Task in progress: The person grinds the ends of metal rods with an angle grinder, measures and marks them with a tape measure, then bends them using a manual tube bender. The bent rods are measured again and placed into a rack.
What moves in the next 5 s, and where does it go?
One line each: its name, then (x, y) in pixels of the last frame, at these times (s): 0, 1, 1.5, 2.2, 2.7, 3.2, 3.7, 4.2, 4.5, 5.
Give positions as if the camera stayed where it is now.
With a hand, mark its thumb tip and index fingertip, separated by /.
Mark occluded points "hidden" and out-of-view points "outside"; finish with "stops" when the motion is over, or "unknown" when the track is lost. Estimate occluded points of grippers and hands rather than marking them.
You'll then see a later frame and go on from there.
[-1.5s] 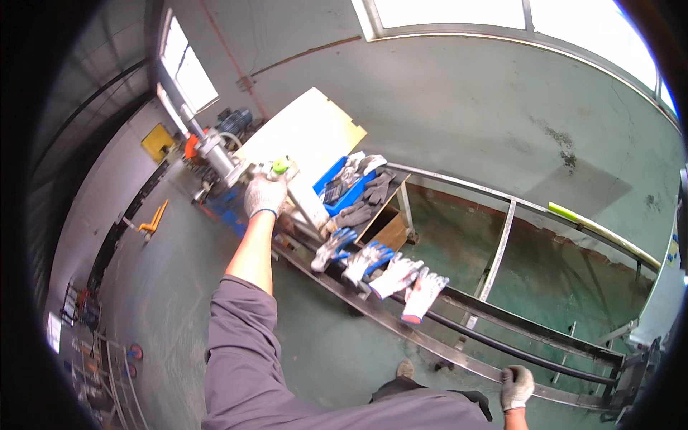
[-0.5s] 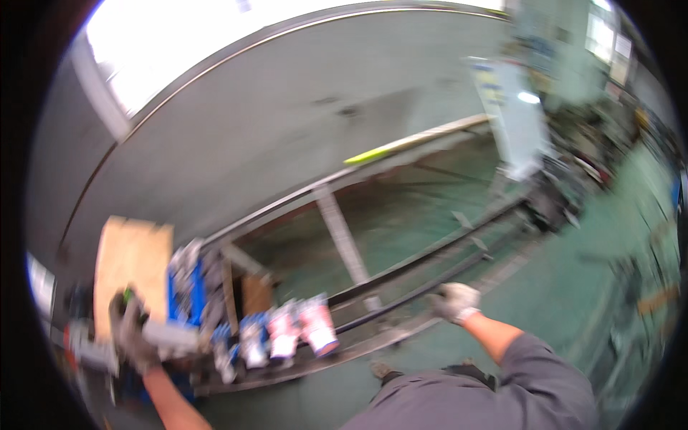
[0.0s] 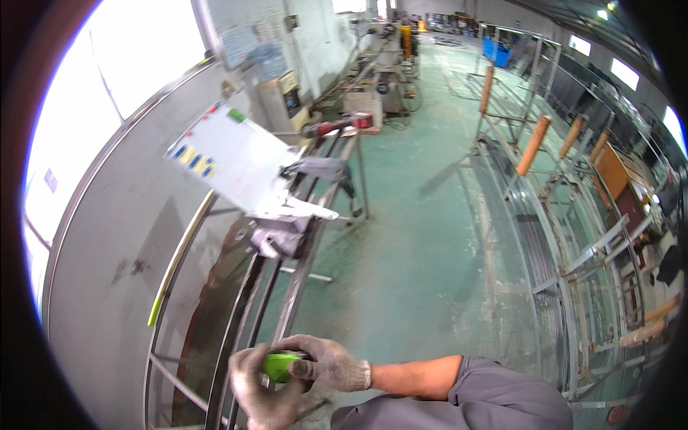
green tape measure: (282, 367) (472, 131) (450, 96) (436, 73) (435, 59) (433, 47) (427, 40) (422, 35) (417, 34) (415, 32)
left hand: (287, 369)/(265, 351) (478, 131)/(468, 128) (452, 96)/(447, 99) (436, 78)/(434, 82) (434, 66)/(433, 69) (432, 52)/(432, 54) (427, 39)/(427, 41) (422, 35)/(422, 36) (417, 34)/(417, 35) (414, 32)/(414, 33)
right hand: (289, 367)/(277, 355) (474, 130)/(472, 139) (455, 93)/(455, 97) (446, 64)/(445, 67) (448, 47)/(447, 50) (442, 36)/(441, 39) (432, 30)/(429, 33) (416, 34)/(415, 36) stops

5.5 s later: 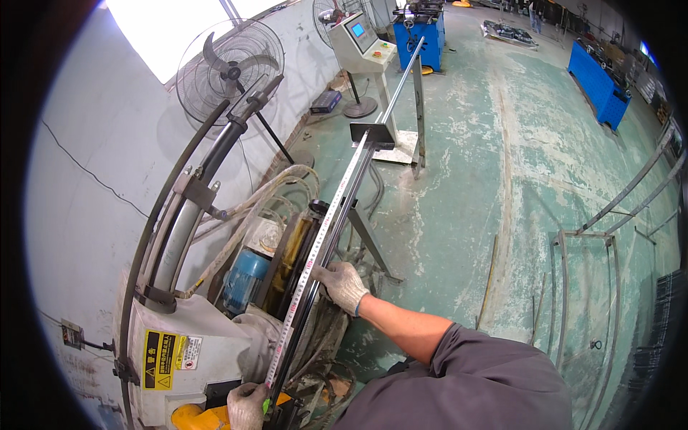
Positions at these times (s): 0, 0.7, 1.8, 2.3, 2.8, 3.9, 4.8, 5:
green tape measure: (264, 403) (260, 410) (261, 399) outside outside outside outside outside
long dark metal rods: (283, 376) (278, 386) (277, 387) (289, 418) outside outside outside outside
left hand: (265, 387)/(271, 391) (262, 399)/(265, 402) (262, 387)/(262, 390) outside outside outside outside outside
right hand: (310, 266)/(325, 285) (312, 267)/(322, 285) (316, 268)/(322, 282) (341, 268)/(334, 280) (350, 266)/(345, 272) outside outside outside

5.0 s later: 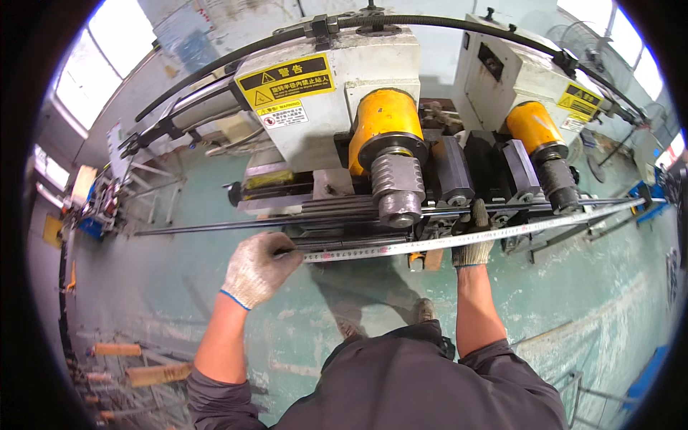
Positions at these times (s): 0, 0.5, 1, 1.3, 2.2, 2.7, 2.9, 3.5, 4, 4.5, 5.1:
green tape measure: (286, 255) (239, 215) (230, 214) (183, 223) (125, 230) (130, 230) (130, 229) (131, 230) (145, 213) (148, 209) (232, 269)
long dark metal rods: (478, 210) (464, 211) (388, 189) (328, 225) (188, 226) (189, 224) (190, 224) (188, 223) (189, 201) (210, 209) (485, 177)
left hand: (297, 258)/(291, 254) (247, 220)/(242, 219) (233, 216)/(231, 218) (181, 230)/(182, 228) (126, 231)/(128, 232) (129, 230)/(132, 230) (130, 230)/(132, 230) (131, 230)/(133, 229) (147, 210)/(149, 211) (151, 203)/(157, 206) (246, 262)/(251, 269)
right hand: (480, 201)/(476, 208) (476, 223)/(470, 224) (250, 243)/(257, 241) (246, 232)/(247, 231) (155, 237)/(169, 229) (161, 233)/(164, 231) (161, 232)/(164, 232) (163, 232)/(165, 232) (169, 218)/(171, 223) (172, 212)/(174, 216) (290, 290)/(291, 289)

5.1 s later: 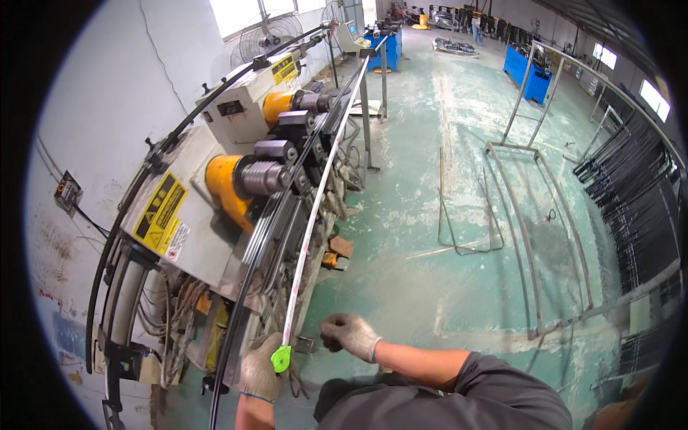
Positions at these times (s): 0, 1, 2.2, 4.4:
green tape measure: (281, 359) (367, 139) hidden (433, 261)
long dark metal rods: (296, 172) (296, 172) (315, 160) (306, 199)
left hand: (278, 336)/(287, 342) (365, 129)/(368, 135) (388, 179)/(389, 185) (426, 283)/(404, 276)
right hand: (320, 325)/(321, 330) (372, 90)/(373, 98) (348, 83)/(349, 94) (441, 251)/(425, 267)

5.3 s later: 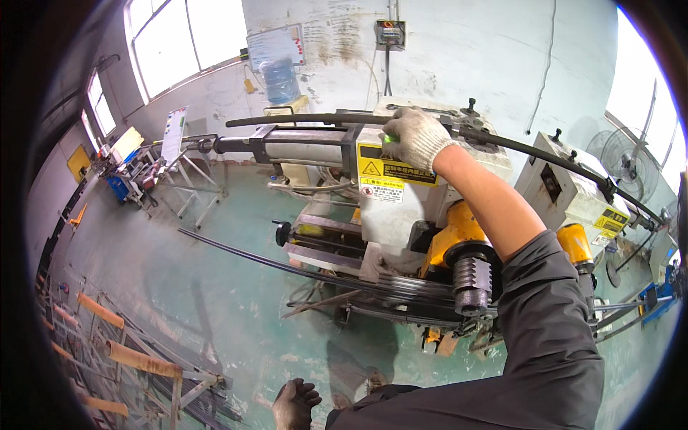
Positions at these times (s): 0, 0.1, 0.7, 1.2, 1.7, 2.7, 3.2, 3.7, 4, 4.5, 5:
green tape measure: (389, 138) (393, 130) (391, 130) (310, 357) (341, 368) (378, 375) (390, 367) (439, 354) (470, 357) (545, 360) hidden
long dark metal rods: (473, 303) (473, 303) (473, 303) (473, 303) (473, 303) (473, 303) (473, 303) (473, 303) (473, 303) (473, 303) (519, 286)
left hand: (287, 379)/(301, 380) (287, 372)/(299, 373) (284, 360)/(291, 360) (280, 352)/(302, 356) (341, 341)/(362, 351) (374, 352)/(389, 361) (382, 343)/(399, 356) (423, 341)/(428, 354) (377, 325)/(386, 342) (297, 274)/(311, 284) (280, 148)/(295, 150)
right hand: (388, 147)/(391, 132) (388, 137)/(394, 131) (389, 134)/(400, 125) (317, 363)/(313, 342) (346, 376)/(350, 367) (384, 381)/(387, 373) (396, 377)/(395, 364) (445, 358)/(441, 347) (478, 350)/(468, 343) (555, 343)/(551, 337) (655, 257)/(654, 267)

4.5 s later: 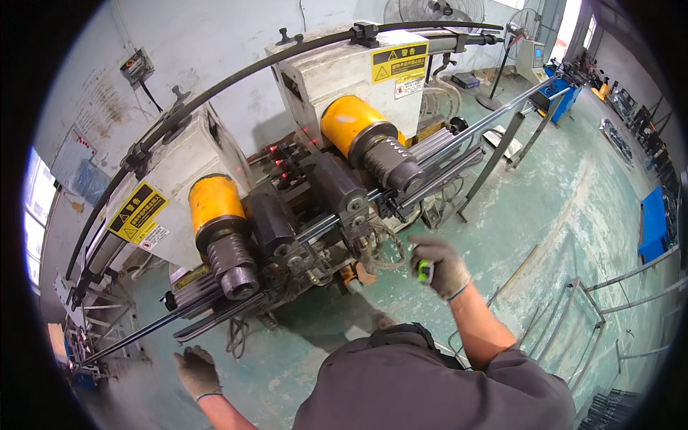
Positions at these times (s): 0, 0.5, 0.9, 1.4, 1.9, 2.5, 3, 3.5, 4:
green tape measure: (425, 271) hidden hidden hidden hidden hidden outside outside (457, 3)
long dark metal rods: (318, 229) (319, 227) (317, 229) (318, 231) (312, 237) (315, 239) (316, 241) (323, 245) (318, 253)
left hand: (175, 351)/(187, 350) (81, 293)/(92, 279) unknown
right hand: (422, 247)/(414, 241) (504, 65)/(514, 78) outside/(486, 2) outside outside outside outside outside outside

